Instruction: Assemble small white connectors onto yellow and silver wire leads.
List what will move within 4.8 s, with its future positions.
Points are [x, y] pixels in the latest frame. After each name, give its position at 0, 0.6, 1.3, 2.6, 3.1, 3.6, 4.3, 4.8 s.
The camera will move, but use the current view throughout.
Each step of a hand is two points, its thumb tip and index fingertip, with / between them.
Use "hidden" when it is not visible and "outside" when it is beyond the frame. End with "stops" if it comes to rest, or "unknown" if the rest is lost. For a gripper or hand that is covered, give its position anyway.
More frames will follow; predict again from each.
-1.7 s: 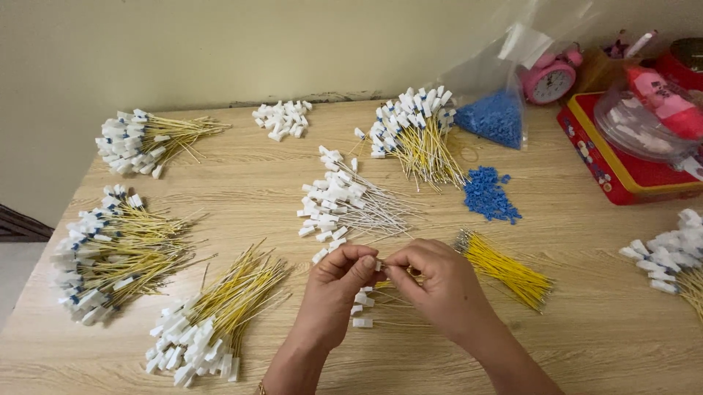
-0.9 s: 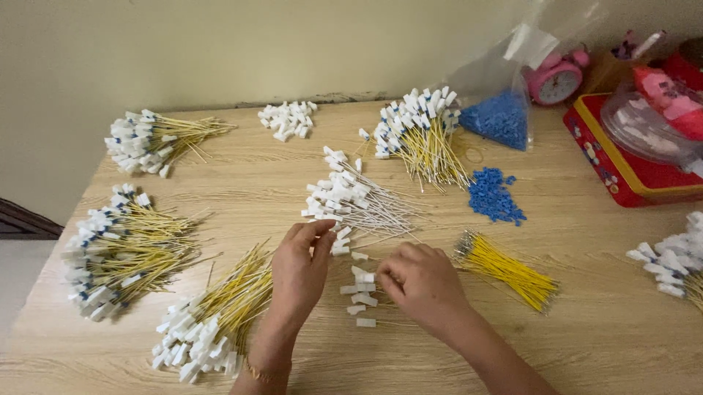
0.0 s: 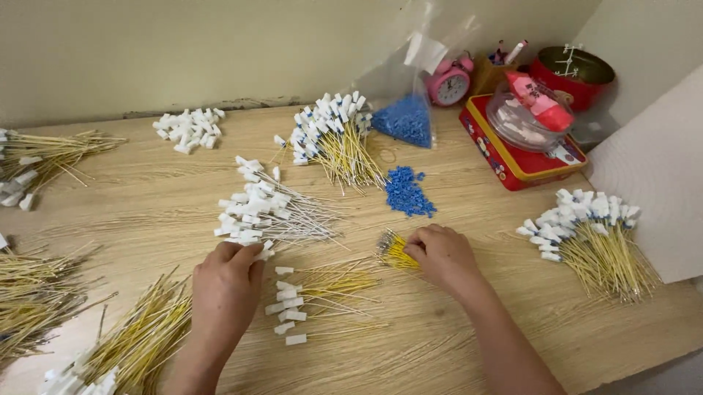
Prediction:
white connector with wire lead: [264, 252] [244, 261] [304, 277] [304, 283] [304, 285] [308, 290] [300, 283] [300, 283]
few yellow wire leads: hidden [398, 250] [368, 264] [339, 277] [334, 277] [332, 284] [342, 268] [342, 266]
left hand: [261, 263]/[258, 247] [250, 269]/[248, 259] [309, 284]/[313, 269] [289, 276]/[306, 277] [291, 278]/[301, 276] [294, 283]/[303, 277] [267, 270]/[254, 253] [247, 249]/[246, 239]
right hand: [408, 248]/[413, 247] [396, 262]/[400, 257] [352, 274]/[353, 270] [323, 287]/[328, 280] [323, 286]/[326, 281] [324, 292]/[330, 287] [325, 274]/[324, 266] [329, 273]/[331, 270]

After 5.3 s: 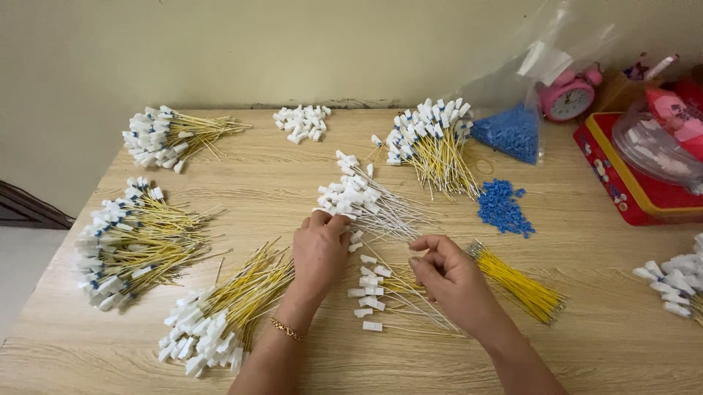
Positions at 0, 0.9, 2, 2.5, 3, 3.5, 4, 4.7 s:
white connector with wire lead: hidden [386, 269] [380, 261] [360, 247] [363, 243] [366, 250] [370, 268] [367, 284]
few yellow wire leads: [433, 266] [431, 278] [428, 268] [401, 252] [403, 246] [396, 249] [401, 271] [397, 282]
left hand: [345, 232]/[345, 222] [387, 271]/[388, 263] [371, 254]/[379, 253] [348, 238]/[360, 241] [347, 239]/[365, 237] [351, 244]/[366, 245] [356, 263]/[366, 259] [335, 232]/[333, 219]
right hand: [414, 264]/[409, 251] [416, 281]/[415, 269] [407, 269]/[407, 267] [386, 254]/[387, 246] [388, 250]/[391, 241] [380, 253]/[380, 247] [385, 275]/[388, 270] [390, 300]/[387, 289]

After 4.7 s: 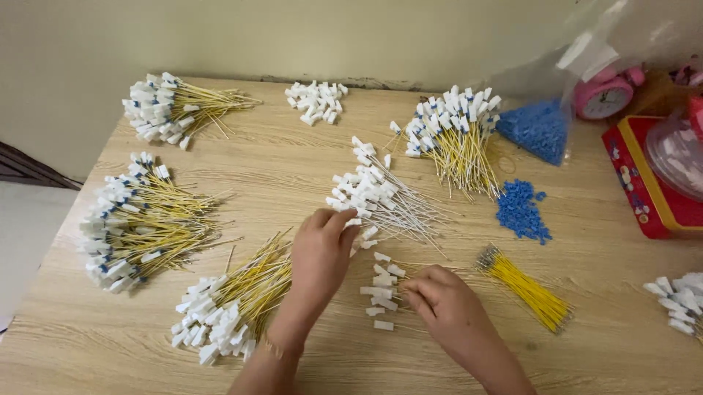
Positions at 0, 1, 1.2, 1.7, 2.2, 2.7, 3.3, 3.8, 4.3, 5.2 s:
white connector with wire lead: hidden hidden [375, 236] [381, 265] [382, 266] [389, 271] stops
few yellow wire leads: [414, 281] [442, 262] [434, 263] [423, 272] [429, 279] [425, 275] [419, 274] hidden hidden hidden
small bunch of yellow wire leads: hidden hidden hidden hidden hidden hidden hidden hidden [528, 266] [551, 259]
left hand: [354, 227]/[353, 213] [367, 225]/[363, 215] [379, 243]/[377, 229] [378, 267]/[386, 256] [376, 265]/[384, 258] [383, 270]/[391, 262] [387, 271]/[392, 264] [393, 285]/[393, 275] [380, 273]/[379, 266] [508, 290]/[513, 272]
right hand: [406, 299]/[403, 287] [426, 263]/[425, 257] [420, 264]/[420, 253] [407, 272]/[408, 267] [407, 274]/[410, 270] [411, 278]/[415, 278] [410, 273]/[416, 271] [501, 274]/[513, 263] [523, 264]/[534, 264] [547, 263]/[541, 256]

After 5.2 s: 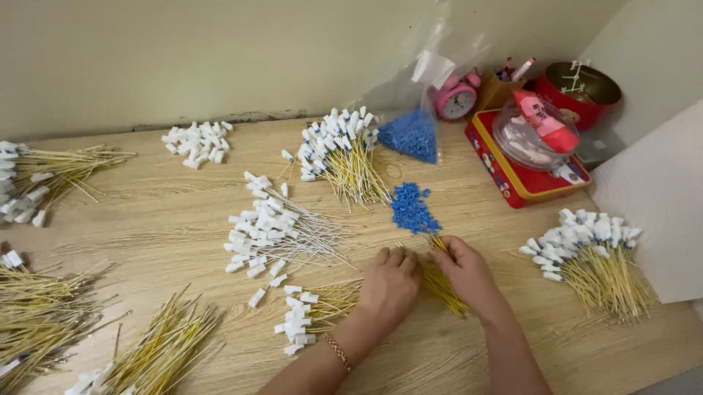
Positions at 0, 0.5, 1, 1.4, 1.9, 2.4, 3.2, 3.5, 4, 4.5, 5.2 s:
white connector with wire lead: hidden hidden hidden hidden hidden hidden [304, 291] [305, 295] [300, 299] [302, 300] [303, 306]
small bunch of yellow wire leads: [440, 246] [512, 229] [375, 260] [346, 263] [346, 263] [345, 266] [341, 278] [336, 281] [329, 286] [325, 288] [329, 295]
left hand: [412, 283]/[413, 266] [407, 276]/[407, 267] [283, 270]/[276, 266] [287, 282]/[279, 273] [282, 285]/[275, 280] [283, 296]/[282, 290] [298, 301]/[303, 289] [300, 296]/[305, 294] [289, 294]/[299, 290] [292, 293]/[301, 290] [257, 273]/[258, 262]
right hand: [437, 250]/[433, 245] [503, 235]/[493, 230] [359, 266]/[358, 256] [331, 276]/[330, 274] [334, 278]/[332, 276] [329, 281]/[328, 280] [323, 292]/[326, 289] [320, 297]/[318, 293] [315, 298]/[318, 292] [316, 300]/[319, 294] [324, 307]/[337, 307]

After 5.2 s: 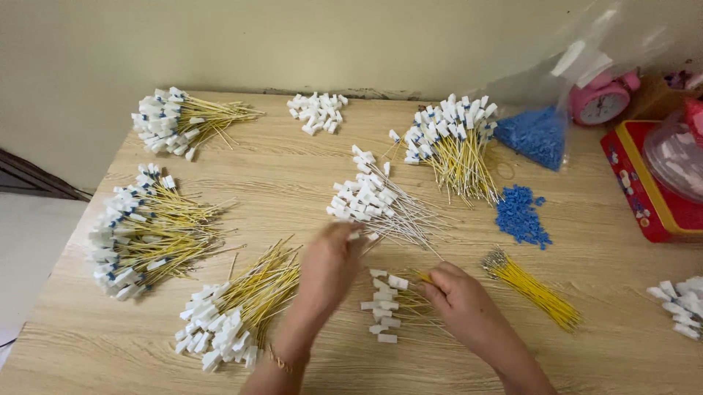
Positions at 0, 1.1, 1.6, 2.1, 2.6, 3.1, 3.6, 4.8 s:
white connector with wire lead: hidden [360, 244] [399, 271] [399, 273] [400, 275] [402, 277] [407, 284] hidden
white connector with wire lead: hidden hidden hidden hidden hidden hidden [347, 269] [370, 260]
small bunch of yellow wire leads: [425, 279] [440, 264] [439, 270] [437, 273] [436, 273] [434, 268] [428, 276] [427, 260]
left hand: [362, 240]/[364, 232] [360, 248]/[362, 239] [389, 264]/[403, 265] [389, 265]/[402, 267] [389, 266]/[402, 267] [392, 271]/[401, 266] [402, 281]/[408, 278] [370, 262]/[374, 253]
right hand: [419, 289]/[430, 292] [421, 271]/[418, 267] [422, 277]/[420, 273] [419, 280]/[424, 280] [422, 281]/[426, 283] [419, 281]/[420, 282] [418, 286]/[430, 292] [420, 270]/[412, 267]

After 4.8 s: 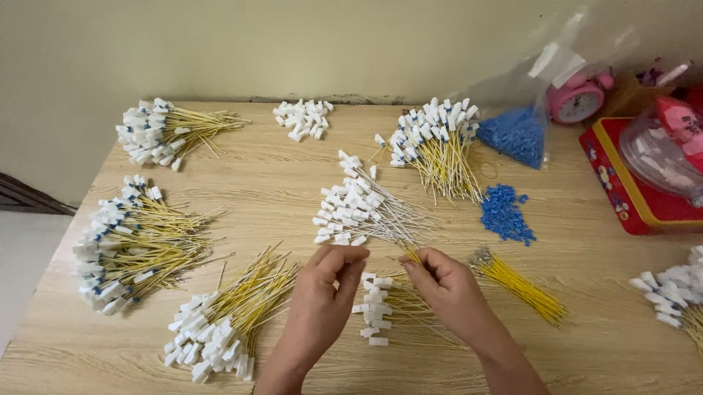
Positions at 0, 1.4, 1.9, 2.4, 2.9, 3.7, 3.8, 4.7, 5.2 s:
white connector with wire lead: [358, 260] [385, 270] [390, 278] [385, 259] stops
white connector with wire lead: hidden hidden hidden hidden [326, 213] [386, 270] stops
small bunch of yellow wire leads: [415, 258] [422, 268] [417, 275] [420, 262] [427, 259] [422, 268] [421, 267] [418, 270] [415, 269]
left hand: [358, 262]/[362, 253] [380, 273]/[388, 262] [388, 277]/[396, 272] [327, 219]/[318, 204] [327, 220]/[328, 205] [378, 270]/[383, 265] stops
right hand: [409, 268]/[402, 266] [406, 278]/[407, 273] [406, 283]/[409, 279] [415, 272]/[411, 259] [410, 267]/[409, 263] [400, 276]/[400, 268] [402, 273]/[400, 266] [406, 278]/[405, 274] [404, 276]/[407, 278]

